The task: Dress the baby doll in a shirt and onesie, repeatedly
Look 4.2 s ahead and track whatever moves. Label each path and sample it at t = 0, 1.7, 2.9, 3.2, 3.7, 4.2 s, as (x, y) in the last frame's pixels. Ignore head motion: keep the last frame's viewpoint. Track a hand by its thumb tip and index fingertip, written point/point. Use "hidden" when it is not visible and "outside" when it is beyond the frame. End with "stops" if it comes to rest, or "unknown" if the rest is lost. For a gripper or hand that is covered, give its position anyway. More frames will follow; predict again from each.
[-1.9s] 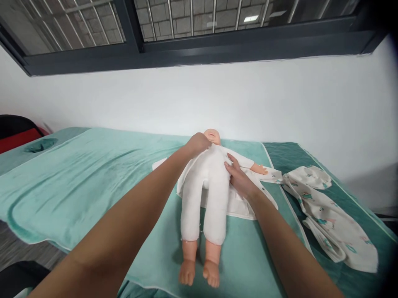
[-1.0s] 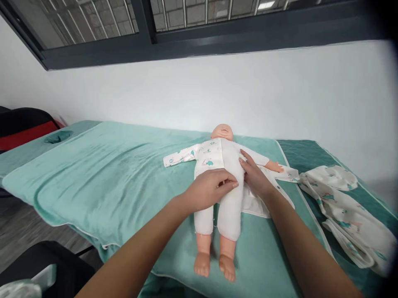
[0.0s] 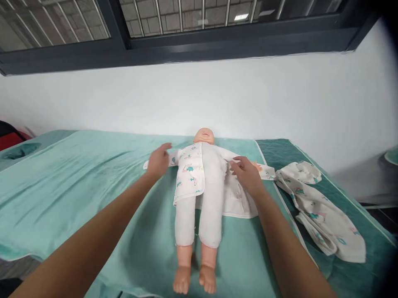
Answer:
baby doll: (206, 180) (199, 181) (204, 190) (201, 188) (195, 193) (195, 193)
white printed baby shirt: (194, 170) hidden (209, 173) (205, 171) (198, 173) (198, 173)
left hand: (167, 153)/(172, 146) (227, 159)/(232, 158) (214, 148)/(219, 145) (195, 146)/(199, 141) (171, 213)/(174, 200) (176, 197)/(181, 194)

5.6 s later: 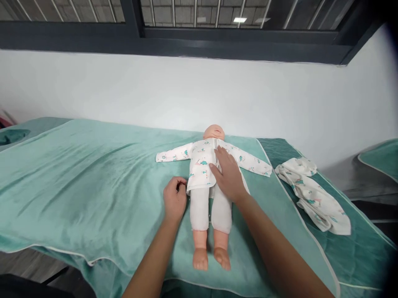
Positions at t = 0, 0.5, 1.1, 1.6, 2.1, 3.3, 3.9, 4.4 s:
baby doll: (209, 180) (209, 180) (209, 180) (215, 178) (215, 170) (215, 164) stops
white printed baby shirt: (209, 163) (215, 164) (215, 164) (216, 164) (217, 157) (215, 152) stops
left hand: (181, 186)/(187, 184) (182, 186)/(188, 185) (182, 181)/(184, 176) (197, 155)/(203, 161) (200, 146)/(205, 147) (181, 142)/(181, 140) (163, 143)/(157, 142) (181, 144)/(180, 136)
right hand: (212, 164)/(213, 150) (238, 200)/(241, 181) (245, 194)/(248, 178) (238, 159)/(229, 160) (232, 150)/(229, 151) (240, 145)/(239, 144) (265, 151)/(270, 147) (246, 148)/(252, 140)

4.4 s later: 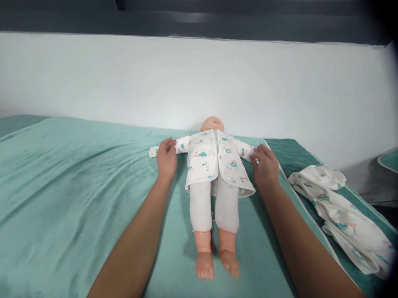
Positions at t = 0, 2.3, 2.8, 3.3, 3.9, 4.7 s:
white printed baby pants: (338, 215) (329, 194) (329, 193) (327, 192) (328, 195) (342, 213)
right hand: (255, 154)/(262, 144) (326, 215)/(326, 199) (331, 215)/(330, 202) (329, 214)/(329, 202) (331, 214)/(340, 203) (343, 197)/(334, 192)

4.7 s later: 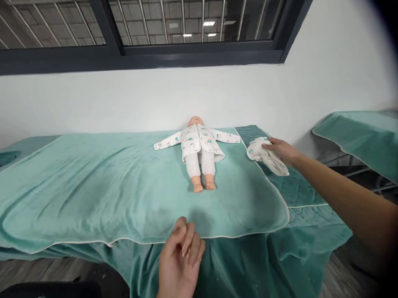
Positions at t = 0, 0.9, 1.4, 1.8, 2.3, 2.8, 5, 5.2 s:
white printed baby pants: (266, 156) (234, 187) (233, 186) (232, 180) (216, 170) (195, 176) (205, 192) (206, 192)
left hand: (188, 226)/(181, 242) (221, 265)/(216, 275) (216, 212)/(211, 222) (211, 174)/(202, 178) (222, 127)/(208, 125) (207, 124)/(200, 127) (215, 170)/(213, 167) (215, 170)/(213, 167)
right hand: (261, 145)/(260, 146) (223, 170)/(222, 165) (232, 171)/(227, 165) (234, 156)/(228, 154) (234, 102)/(225, 87) (203, 144)/(209, 136) unknown

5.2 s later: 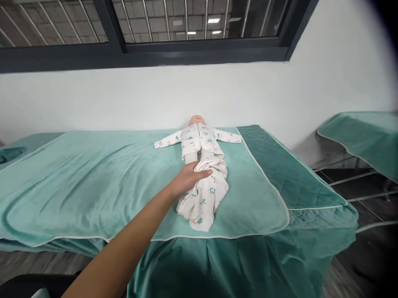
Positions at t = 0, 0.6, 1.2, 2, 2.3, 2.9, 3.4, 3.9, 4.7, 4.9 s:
baby doll: (199, 148) (199, 148) (199, 148) (199, 148) (199, 148) (199, 148) (199, 142) (193, 140) (188, 138) (189, 137)
white printed baby pants: (204, 192) (201, 186) (198, 188) (199, 194) (201, 199) (202, 185) (201, 165) (197, 164) stops
left hand: (214, 171)/(213, 168) (204, 157)/(206, 159) (202, 157)/(205, 151) (206, 171)/(206, 174) (212, 180)/(207, 183) (209, 172)/(211, 167) (203, 149)/(202, 145) (194, 149)/(193, 146) (195, 150)/(193, 148) (195, 151)/(192, 152)

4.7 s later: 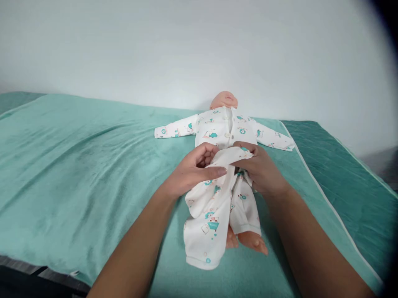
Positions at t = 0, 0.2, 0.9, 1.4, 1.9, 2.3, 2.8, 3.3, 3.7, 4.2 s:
baby doll: (224, 146) (226, 144) (232, 141) (231, 135) (228, 141) (232, 140) (235, 145) (243, 159) (251, 174) (242, 173)
white printed baby pants: (219, 200) (223, 200) (219, 197) (226, 201) (218, 199) (221, 198) (219, 195) (241, 223) (248, 248) (234, 245)
left hand: (228, 171)/(221, 160) (227, 172)/(217, 168) (213, 157)/(205, 159) (230, 181)/(228, 172) (210, 152)/(217, 153) (227, 184)/(225, 159) (216, 156)/(215, 152) (235, 204)/(228, 195) (259, 284)/(249, 260) (221, 267)/(211, 254)
right hand: (226, 160)/(236, 162) (231, 157)/(244, 159) (225, 168)/(224, 166) (232, 146)/(234, 148) (225, 188)/(212, 165) (227, 164)/(229, 162) (224, 194)/(214, 183) (226, 188)/(223, 181) (228, 201)/(220, 196) (226, 205)/(222, 203)

